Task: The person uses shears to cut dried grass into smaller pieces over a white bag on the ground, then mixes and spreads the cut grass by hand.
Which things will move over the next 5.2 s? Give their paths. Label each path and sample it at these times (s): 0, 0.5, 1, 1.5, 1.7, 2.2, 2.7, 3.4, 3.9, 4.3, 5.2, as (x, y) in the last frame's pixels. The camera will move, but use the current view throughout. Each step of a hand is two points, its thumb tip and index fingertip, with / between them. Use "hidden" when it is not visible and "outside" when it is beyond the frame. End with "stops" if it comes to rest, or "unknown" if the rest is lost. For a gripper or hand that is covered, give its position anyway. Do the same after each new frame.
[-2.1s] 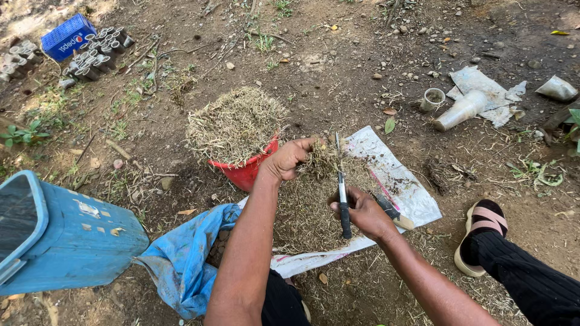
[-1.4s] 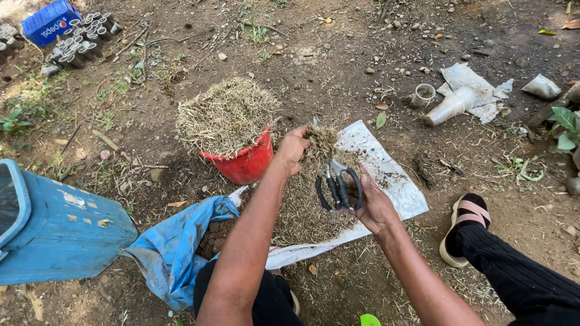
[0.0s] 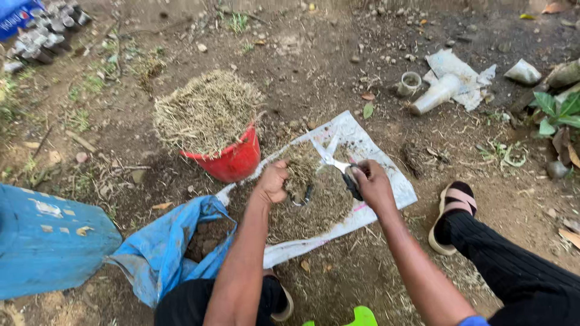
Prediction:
black-handled shears: (333, 166) (331, 158) (337, 160) (348, 172) (338, 181) (327, 194) (335, 192) (328, 186) (329, 185) (324, 189) (323, 187)
handful of dried grass: (300, 169) (309, 166) (314, 170) (311, 166) (301, 158) (304, 157) (315, 157) (305, 159) (292, 150) (288, 149) (292, 157)
left hand: (290, 178)/(299, 158) (295, 177)/(291, 155) (306, 175)/(308, 156) (304, 167)/(315, 152) (289, 164)/(283, 145) (295, 160)/(300, 148) (310, 159)/(306, 149) (307, 159)/(303, 149) (287, 154)/(283, 144) (287, 153)/(281, 143) (286, 157)/(284, 150)
right hand: (356, 170)/(361, 166) (324, 181)/(342, 150) (332, 187)/(349, 158) (347, 182)/(351, 169) (346, 195)/(334, 186) (336, 210)/(329, 187) (329, 196)/(332, 189) (313, 199)/(330, 179) (320, 194)/(329, 189) (312, 211)/(321, 173) (311, 201)/(318, 190)

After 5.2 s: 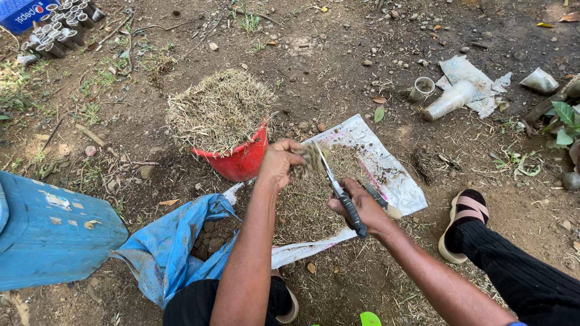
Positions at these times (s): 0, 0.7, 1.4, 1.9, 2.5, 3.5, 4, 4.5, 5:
black-handled shears: (340, 190) (346, 190) (337, 190) (333, 187) (333, 178) (333, 184) (340, 191) (333, 184) (334, 189)
handful of dried grass: (308, 158) (294, 146) (301, 144) (297, 147) (300, 145) (294, 149) (295, 142) (299, 145) (285, 138)
left hand: (302, 158)/(301, 151) (288, 146)/(288, 136) (295, 146)/(293, 140) (290, 142)/(289, 137) (292, 143)/(292, 137) (297, 150)/(296, 137) (287, 147)/(290, 135) (299, 151)/(298, 142) (278, 142)/(279, 134)
right hand: (328, 204)/(333, 193) (331, 207)/(344, 171) (319, 193)/(329, 179) (317, 190)/(326, 172) (318, 182)/(329, 173) (317, 192)/(329, 173) (322, 207)/(333, 167) (316, 191)/(330, 169) (322, 203)/(333, 170)

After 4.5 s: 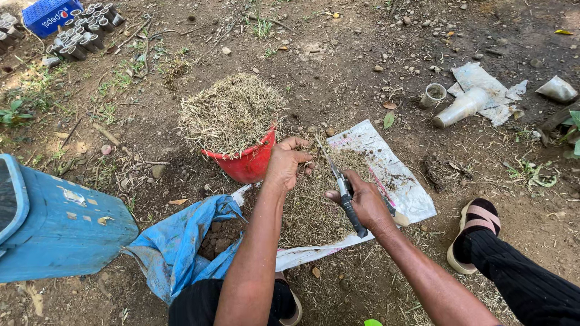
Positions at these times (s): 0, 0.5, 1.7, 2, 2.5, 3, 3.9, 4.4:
handful of dried grass: (310, 149) (296, 141) (300, 148) (304, 145) (308, 149) (299, 144) (307, 143) (305, 153)
left hand: (310, 154)/(309, 145) (289, 145)/(290, 137) (292, 150)/(294, 140) (296, 145)/(292, 138) (307, 149)/(305, 139) (291, 143)/(291, 135) (302, 147)/(302, 135) (306, 157)/(303, 145)
right hand: (325, 194)/(340, 173) (331, 206)/(343, 174) (328, 192)/(339, 173) (327, 214)/(342, 173) (321, 191)/(338, 169) (330, 212)/(339, 177) (330, 191)/(339, 170) (320, 205)/(336, 166)

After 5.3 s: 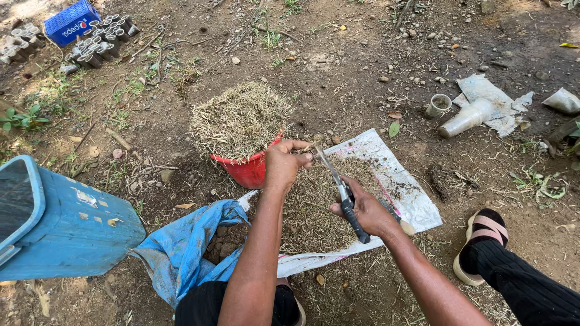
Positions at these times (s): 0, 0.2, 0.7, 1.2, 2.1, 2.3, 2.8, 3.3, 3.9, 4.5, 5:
black-handled shears: (343, 193) (340, 190) (343, 179) (340, 179) (345, 191) (350, 190) (369, 219) (375, 212) (370, 211) (359, 221) (358, 222)
left hand: (309, 157)/(309, 144) (312, 162)/(309, 152) (302, 150)/(304, 141) (302, 149)/(300, 143) (305, 160)/(304, 155) (313, 169)/(316, 160) (322, 204)/(323, 197) (353, 192)/(360, 183) (342, 222)/(343, 203) (313, 205)/(316, 196) (303, 212)/(310, 202)
right hand: (330, 208)/(340, 176) (324, 206)/(338, 171) (331, 186)/(330, 181) (347, 176)/(326, 176) (331, 200)/(335, 193) (344, 193)/(342, 193) (362, 220)/(362, 222) (376, 214)/(367, 215) (361, 209)/(361, 213) (352, 221)/(351, 225) (352, 224)/(350, 227)

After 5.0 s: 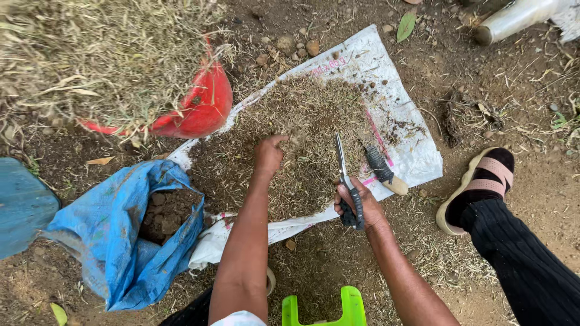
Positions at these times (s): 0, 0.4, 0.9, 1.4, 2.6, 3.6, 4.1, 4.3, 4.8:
black-handled shears: (346, 181) (334, 197) (332, 205) (328, 207) (334, 206) (335, 224) (331, 233) (338, 213) (336, 219)
handful of dried grass with a long stem: (290, 145) (281, 152) (280, 161) (277, 159) (280, 149) (280, 162) (287, 168) (283, 155) (264, 147)
left hand: (275, 153)/(285, 138) (265, 149)/(275, 123) (279, 149)/(288, 134) (268, 146)/(273, 133) (273, 145)/(269, 129) (275, 147)/(274, 136) (292, 172)/(287, 150) (294, 166)/(291, 145) (251, 150)/(252, 131)
right hand: (338, 187)/(335, 185) (323, 216)/(325, 189) (314, 234)/(336, 180) (311, 232)/(330, 184) (311, 233)/(329, 190) (308, 247)/(331, 202) (293, 269)/(332, 189) (309, 235)/(336, 194) (310, 260)/(338, 173)

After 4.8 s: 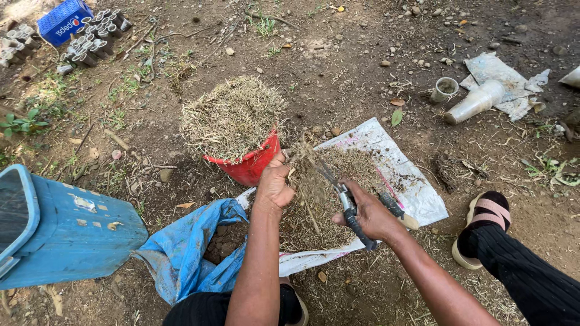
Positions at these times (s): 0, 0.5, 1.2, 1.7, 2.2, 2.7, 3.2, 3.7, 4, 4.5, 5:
black-handled shears: (345, 200) (341, 198) (348, 204) (341, 194) (345, 193) (336, 197) (339, 188) (342, 198) (337, 192) (340, 193) (334, 197)
handful of dried grass with a long stem: (302, 159) (312, 166) (302, 163) (311, 165) (302, 164) (310, 162) (306, 162) (308, 160) (307, 164) stops
left hand: (295, 162)/(296, 150) (312, 165)/(311, 159) (292, 158)/(291, 152) (311, 170)/(310, 159) (298, 165)/(294, 152) (305, 162)/(302, 158) (309, 158)/(306, 155) (303, 160)/(301, 154) (309, 166)/(306, 156) (296, 160)/(296, 152) (301, 167)/(301, 159)
right hand: (331, 220)/(344, 178) (325, 211)/(343, 178) (332, 220)/(343, 179) (323, 208)/(340, 178) (333, 205)/(341, 183) (318, 216)/(335, 173) (325, 197)/(336, 183) (326, 215)/(342, 172) (318, 208)/(335, 176) (328, 205)/(338, 181) (316, 212)/(334, 172)

